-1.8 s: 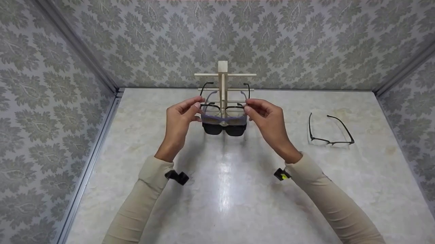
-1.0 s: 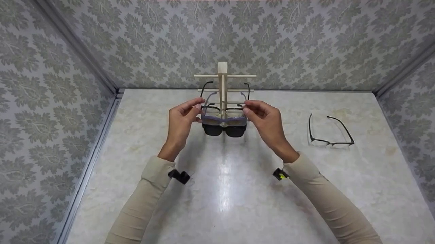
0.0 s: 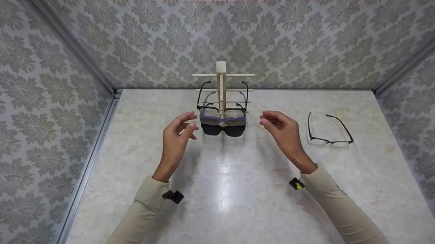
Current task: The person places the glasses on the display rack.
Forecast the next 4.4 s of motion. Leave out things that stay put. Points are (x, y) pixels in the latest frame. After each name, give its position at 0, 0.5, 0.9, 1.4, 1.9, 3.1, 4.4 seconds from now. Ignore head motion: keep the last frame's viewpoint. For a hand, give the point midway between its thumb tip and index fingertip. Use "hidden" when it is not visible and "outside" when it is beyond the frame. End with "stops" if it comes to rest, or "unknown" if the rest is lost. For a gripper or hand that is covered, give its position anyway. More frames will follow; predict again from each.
left hand: (191, 117) (202, 135) (211, 140) (226, 143) (243, 143) (283, 142) (309, 137)
right hand: (258, 116) (272, 124) (287, 131) (309, 133) (335, 132) (344, 137) (339, 139)

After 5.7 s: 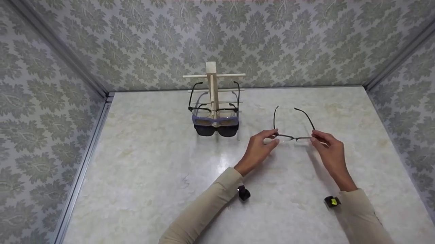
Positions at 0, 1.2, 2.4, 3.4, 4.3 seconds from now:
dark half-rim eyeglasses: (294, 137) (272, 144) (274, 140) (273, 131) (271, 123)
left hand: (274, 133) (250, 140) (250, 135) (247, 123) (243, 116)
right hand: (307, 133) (286, 138) (290, 135) (292, 125) (290, 118)

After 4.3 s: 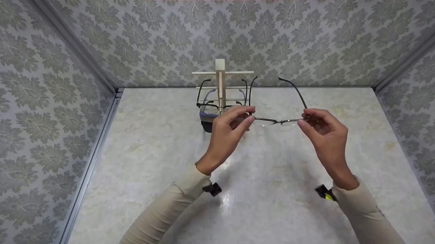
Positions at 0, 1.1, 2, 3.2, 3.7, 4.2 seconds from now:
dark half-rim eyeglasses: (279, 121) (254, 101) (231, 91) (221, 90) stops
left hand: (251, 112) (223, 92) (199, 81) (192, 80) (193, 81) (189, 81)
right hand: (297, 116) (277, 96) (253, 85) (242, 85) (241, 86) (247, 86)

